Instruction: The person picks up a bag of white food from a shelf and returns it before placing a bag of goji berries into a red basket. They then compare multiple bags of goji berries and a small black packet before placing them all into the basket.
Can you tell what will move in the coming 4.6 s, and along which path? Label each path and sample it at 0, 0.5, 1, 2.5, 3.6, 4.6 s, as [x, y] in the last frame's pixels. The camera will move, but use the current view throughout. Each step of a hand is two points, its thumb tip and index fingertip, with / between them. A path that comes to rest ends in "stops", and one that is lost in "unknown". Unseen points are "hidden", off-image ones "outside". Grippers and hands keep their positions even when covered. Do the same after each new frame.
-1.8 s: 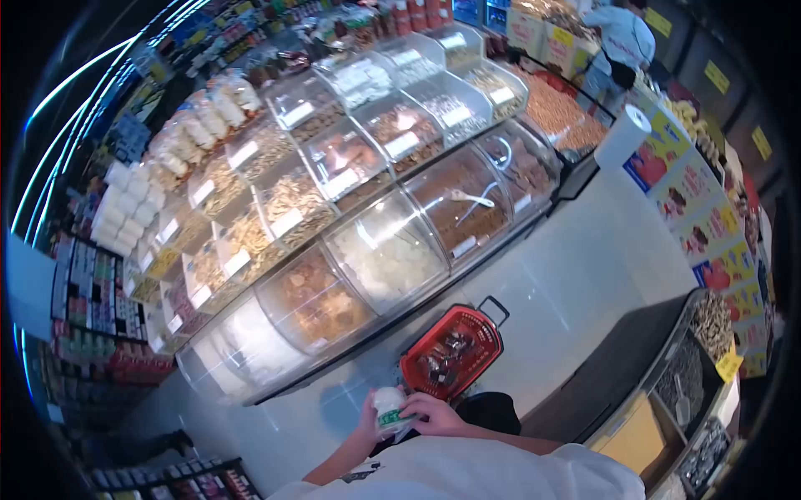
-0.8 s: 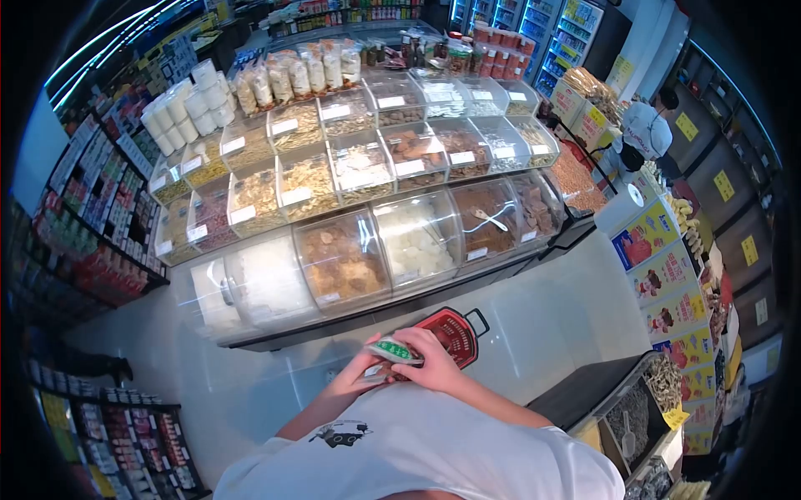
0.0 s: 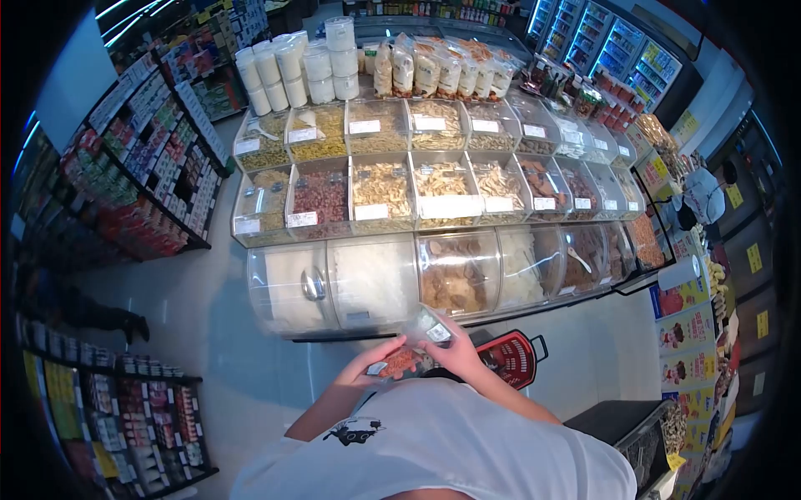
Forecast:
clear bag of white food: [427, 327] [459, 204] [516, 88] [370, 89] [531, 85] [514, 82]
small bag of goji berries: [397, 362] [386, 283] [372, 228] [333, 227] [378, 225] [412, 209]
left hand: [400, 340]/[415, 349] [391, 263]/[401, 266] [372, 217]/[379, 220] [334, 212]/[341, 209] [380, 206]/[384, 205] [388, 193]/[392, 190]
right hand: [422, 344]/[429, 312] [455, 215]/[463, 199] [512, 93]/[526, 98] [367, 114]/[377, 109] [523, 95]/[533, 93] [414, 225]/[419, 198]

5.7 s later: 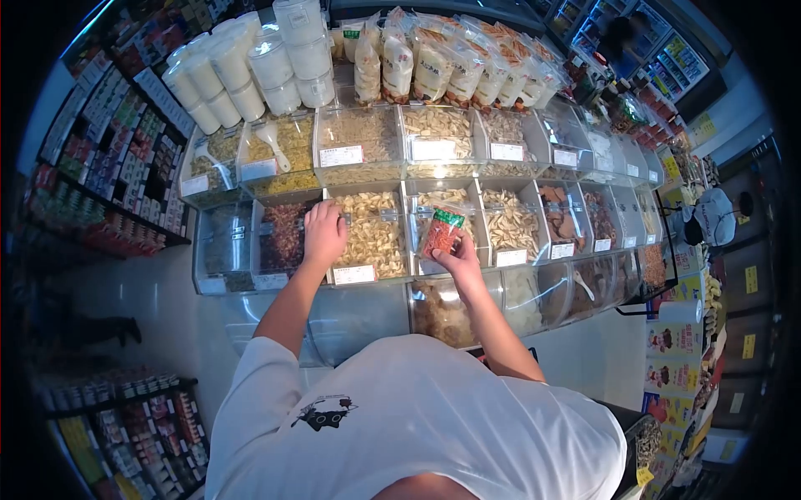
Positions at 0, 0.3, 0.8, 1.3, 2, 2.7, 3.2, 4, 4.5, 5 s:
small bag of goji berries: [442, 234] [470, 203] [571, 124] [557, 104] hidden hidden hidden hidden hidden hidden
right hand: [435, 250]/[446, 228] [468, 219]/[473, 202] [563, 127]/[573, 124] [550, 105]/[559, 100] [508, 185]/[519, 171] [471, 230]/[474, 219] stops

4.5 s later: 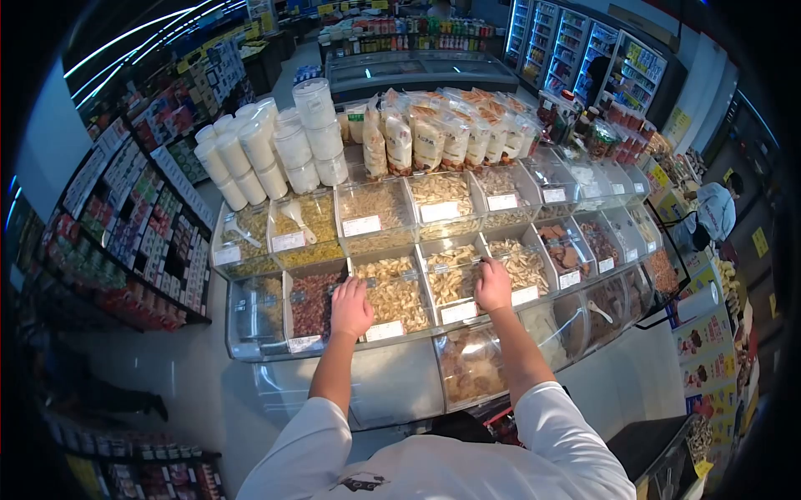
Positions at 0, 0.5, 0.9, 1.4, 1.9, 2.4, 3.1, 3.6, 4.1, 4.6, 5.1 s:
slim tan pouch of dried food: [374, 144] [374, 144] [374, 144] [374, 144] [374, 144] [374, 144] [374, 144] [371, 143] [369, 137] [355, 144] [355, 148]

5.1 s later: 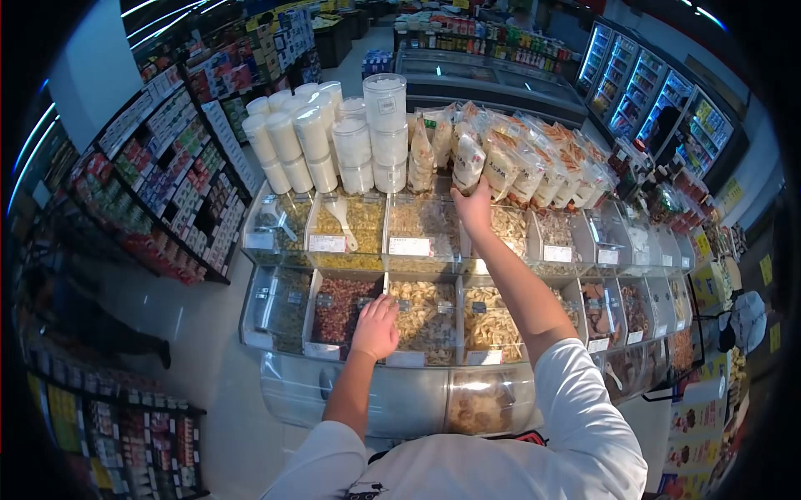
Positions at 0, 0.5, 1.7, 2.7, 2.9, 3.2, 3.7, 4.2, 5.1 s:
white and orange pouch of dried food: [468, 159] [459, 154] [449, 162] stops
white and orange pouch of dried food: [502, 170] [502, 170] [498, 165] [483, 171] stops
white and orange pouch of dried food: [527, 177] [527, 177] [527, 177] [527, 174] [527, 175] [525, 171] [508, 172] stops
white and orange pouch of dried food: [549, 184] [549, 184] [549, 184] [549, 184] [549, 184] [549, 184] [549, 184] [546, 174] [534, 166]
right hand: [455, 188]/[480, 175] [447, 182]/[468, 177] [495, 187]/[514, 180] [494, 194]/[514, 182] [518, 196]/[540, 188] [515, 191]/[536, 184] [502, 190]/[518, 185] [536, 195]/[554, 192] [524, 193]/[533, 186]

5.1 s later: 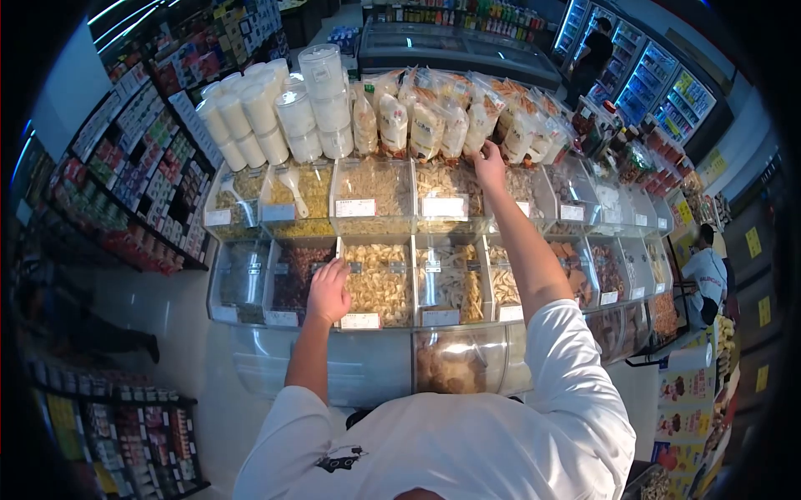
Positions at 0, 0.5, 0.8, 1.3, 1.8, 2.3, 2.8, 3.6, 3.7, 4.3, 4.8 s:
right hand: [474, 149]/[485, 143] [503, 147]/[526, 145] [500, 146]/[516, 142] [494, 150]/[511, 146] [495, 151]/[510, 146] [511, 152]/[532, 145] [528, 149]/[547, 148] [544, 157]/[556, 151] [553, 157]/[565, 152] [534, 149]/[541, 149] [555, 152]/[574, 153]

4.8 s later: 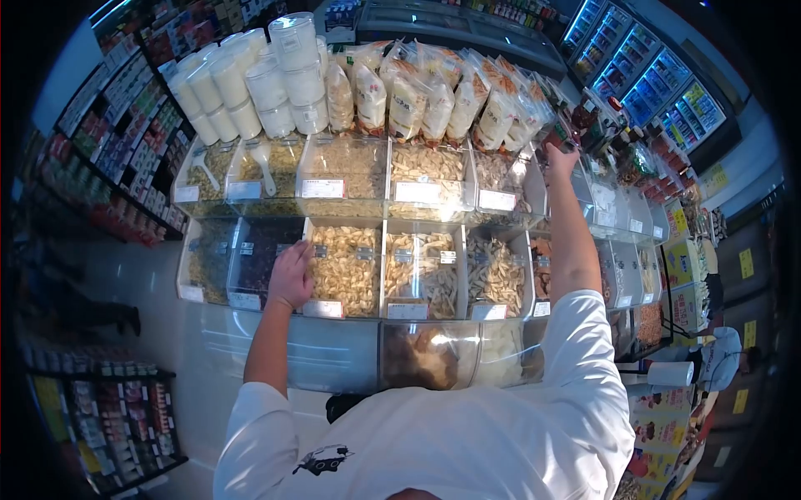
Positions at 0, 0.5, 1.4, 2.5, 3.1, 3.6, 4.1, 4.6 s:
left hand: [305, 274]/[312, 249] [304, 274]/[310, 251] [308, 278]/[309, 254] [320, 445]/[319, 447] [377, 454]/[370, 450] [429, 408]/[427, 405] [446, 453]/[436, 453] [440, 458]/[418, 440]
right hand: [551, 143]/[571, 147] [533, 135]/[545, 134] [541, 314]/[551, 301] outside [479, 492]/[478, 489] [495, 484]/[495, 481] [522, 466]/[521, 462] [483, 455]/[483, 452]

